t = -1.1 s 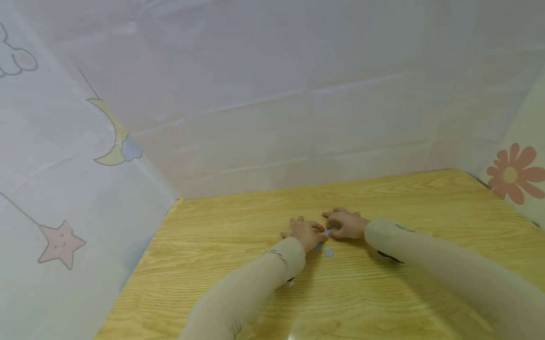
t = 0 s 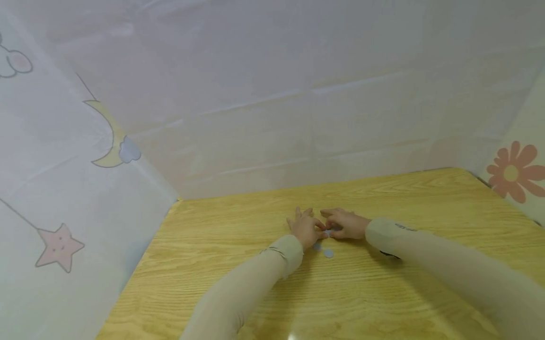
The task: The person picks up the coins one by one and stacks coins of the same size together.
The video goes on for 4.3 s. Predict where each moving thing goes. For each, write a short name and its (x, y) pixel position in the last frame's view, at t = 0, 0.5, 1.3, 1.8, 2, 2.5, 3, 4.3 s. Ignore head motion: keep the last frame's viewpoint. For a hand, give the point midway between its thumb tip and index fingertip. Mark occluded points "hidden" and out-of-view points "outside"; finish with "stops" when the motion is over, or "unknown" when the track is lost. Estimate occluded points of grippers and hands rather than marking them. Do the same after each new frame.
silver coin: (327, 233) (328, 233) (327, 232) (326, 229) (327, 230) (324, 231) (316, 235) (296, 250)
left hand: (333, 235) (332, 234) (332, 234) (333, 232) (333, 233) (329, 235) (322, 237) (300, 254)
right hand: (336, 236) (335, 237) (334, 235) (334, 233) (336, 233) (332, 235) (325, 238) (304, 254)

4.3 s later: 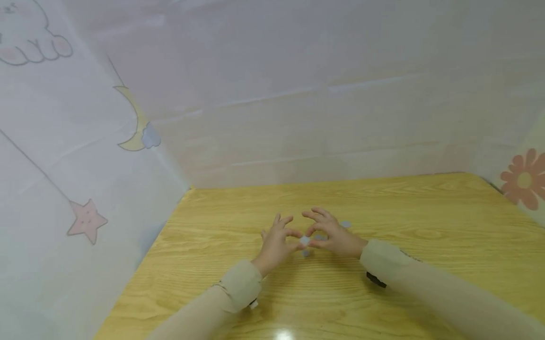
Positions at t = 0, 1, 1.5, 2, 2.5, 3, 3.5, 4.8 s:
silver coin: (305, 241) (291, 254) (284, 259) (279, 264) (276, 266) (277, 268) hidden (276, 268)
left hand: (309, 245) (296, 257) (289, 262) (284, 267) stops
right hand: (313, 244) (302, 257) (295, 262) (289, 267) (290, 272) (292, 266) (305, 258) (345, 242)

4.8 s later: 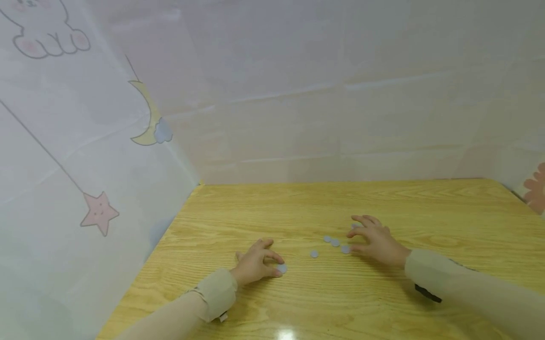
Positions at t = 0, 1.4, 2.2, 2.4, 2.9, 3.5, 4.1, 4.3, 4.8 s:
right hand: (354, 246) (364, 235) stops

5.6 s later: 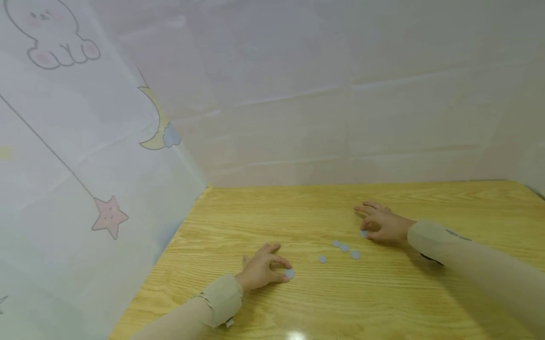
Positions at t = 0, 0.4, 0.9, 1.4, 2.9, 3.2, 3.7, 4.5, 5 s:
silver coin: (364, 233) (362, 235) (352, 231) (344, 230) (319, 246) (316, 248) (312, 256) (303, 270) (297, 274)
right hand: (370, 238) (370, 239) (359, 234) (351, 234) (327, 249) (324, 253) (319, 262) (309, 275) (304, 279)

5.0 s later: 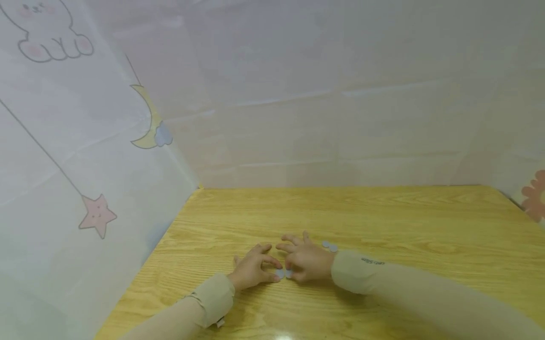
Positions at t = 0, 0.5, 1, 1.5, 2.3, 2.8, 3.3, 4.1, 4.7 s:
right hand: (295, 278) (290, 276) (293, 275) (291, 276) (291, 275) (294, 275) (304, 265) (329, 256) (339, 257)

